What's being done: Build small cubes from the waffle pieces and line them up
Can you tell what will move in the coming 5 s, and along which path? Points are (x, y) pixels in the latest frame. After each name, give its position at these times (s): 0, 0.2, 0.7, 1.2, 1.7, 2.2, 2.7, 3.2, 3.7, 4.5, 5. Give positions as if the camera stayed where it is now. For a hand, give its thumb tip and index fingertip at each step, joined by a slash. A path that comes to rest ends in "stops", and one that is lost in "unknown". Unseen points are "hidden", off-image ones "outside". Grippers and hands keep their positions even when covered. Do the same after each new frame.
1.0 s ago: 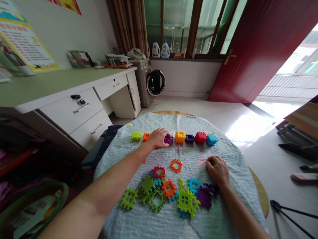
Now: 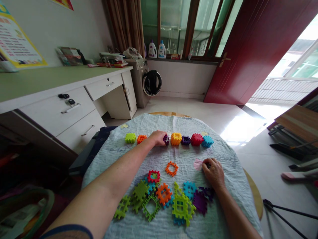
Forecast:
red square frame piece: (154, 177) (154, 177) (154, 177) (154, 177) (154, 177) (154, 177) (161, 173) (160, 173) (160, 173) (189, 156) (198, 137)
right hand: (204, 164)/(203, 165) (204, 164)/(203, 165) (204, 164)/(203, 165) (205, 164)/(203, 165) (204, 164)/(203, 164) (204, 164)/(203, 164) (204, 164)/(203, 164) (204, 164)/(203, 163) (161, 175)/(161, 164) (187, 160)/(186, 151) (201, 140)/(194, 134)

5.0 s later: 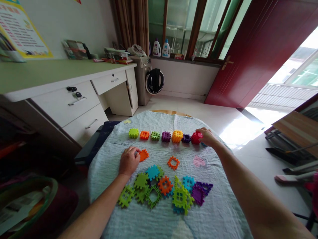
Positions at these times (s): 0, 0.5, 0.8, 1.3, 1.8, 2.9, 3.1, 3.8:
orange square piece: (143, 155) (143, 155) (142, 155) (139, 151) (142, 159) (137, 161) stops
orange square frame piece: (173, 163) (173, 163) (173, 163) (173, 162) (176, 156) (145, 156) (138, 158) (138, 159)
left hand: (137, 154)/(140, 153) (137, 154)/(140, 153) (141, 154)/(140, 150) (139, 155)/(141, 147) (145, 158)/(146, 158) (125, 147)/(131, 149) stops
right hand: (201, 139)/(195, 133) (199, 138)/(195, 131) (192, 150)/(190, 140) (176, 168)/(175, 156) (178, 159)/(175, 160) (145, 161)/(143, 150) (136, 164)/(136, 155) (136, 165)/(137, 160)

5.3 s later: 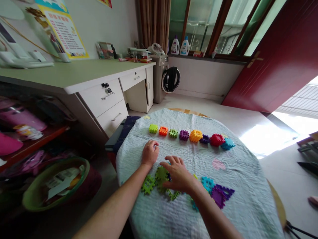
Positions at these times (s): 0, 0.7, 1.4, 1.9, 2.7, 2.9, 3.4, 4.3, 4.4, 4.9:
orange window square piece: hidden hidden hidden hidden (208, 169) (206, 165) (205, 164) (165, 130) stops
light blue solid square piece: hidden (183, 160) (176, 154) stops
green solid square piece: (161, 173) (170, 166) (164, 159) stops
green solid square piece: (161, 185) (165, 175) stops
green square frame piece: (172, 193) (182, 184) (182, 185) (191, 177) (202, 166) stops
right hand: (163, 186)/(159, 165) (185, 168)/(183, 162) (184, 195)/(177, 182) (198, 172)/(192, 162) (208, 173)/(208, 168) (207, 170)/(205, 161) (202, 165)/(204, 162) (164, 134)/(166, 129) (163, 133)/(165, 128) (163, 132)/(164, 125)

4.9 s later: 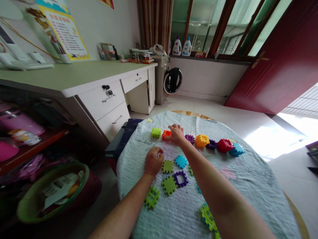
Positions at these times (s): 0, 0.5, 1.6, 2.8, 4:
lime window square piece: (208, 216) (208, 216) (208, 216) (192, 202) (161, 201)
lime triangle piece: (218, 200) (218, 200) (219, 199) (223, 192) (223, 192)
right hand: (166, 137)/(168, 129) (209, 178)/(204, 164) (222, 211)/(216, 191) (191, 193)/(184, 182) (156, 203)/(161, 186)

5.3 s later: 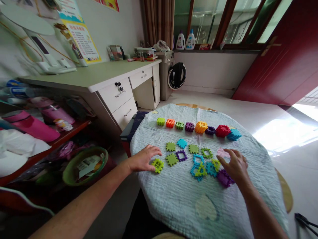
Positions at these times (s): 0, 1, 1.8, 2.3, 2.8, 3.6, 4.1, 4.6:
green window square piece: (157, 167) (159, 132) (161, 121) (160, 121) (164, 138) stops
lime window square piece: (158, 164) (159, 130) (161, 119) stops
left hand: (155, 169)/(163, 157) (159, 136)/(160, 129) (159, 123)/(161, 118) (159, 123)/(161, 118) (163, 142)/(165, 135) (159, 122)/(160, 115) (160, 123)/(161, 117) (159, 121)/(159, 112)
right hand: (218, 155)/(223, 150) (205, 158)/(204, 154) stops

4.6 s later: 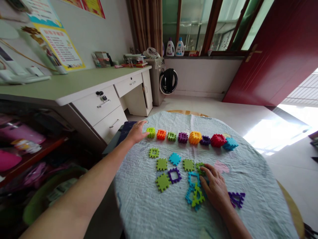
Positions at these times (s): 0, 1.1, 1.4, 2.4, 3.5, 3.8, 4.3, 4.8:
lime triangle piece: hidden (210, 181) (203, 179) (181, 172) (182, 173) (182, 173) (185, 173) (182, 171)
lime triangle piece: (197, 196) hidden hidden (198, 196) (173, 189) (175, 192) hidden hidden
left hand: (148, 133)/(148, 123) (212, 209)/(211, 193) (208, 185)/(210, 188) (200, 206)/(199, 195) (175, 194)/(181, 182) (169, 197)/(182, 191) (179, 177)/(189, 166) (178, 175)/(183, 167)
right hand: (202, 177)/(200, 169) (211, 163)/(207, 160) (212, 164)/(208, 160) (209, 165)/(207, 161) stops

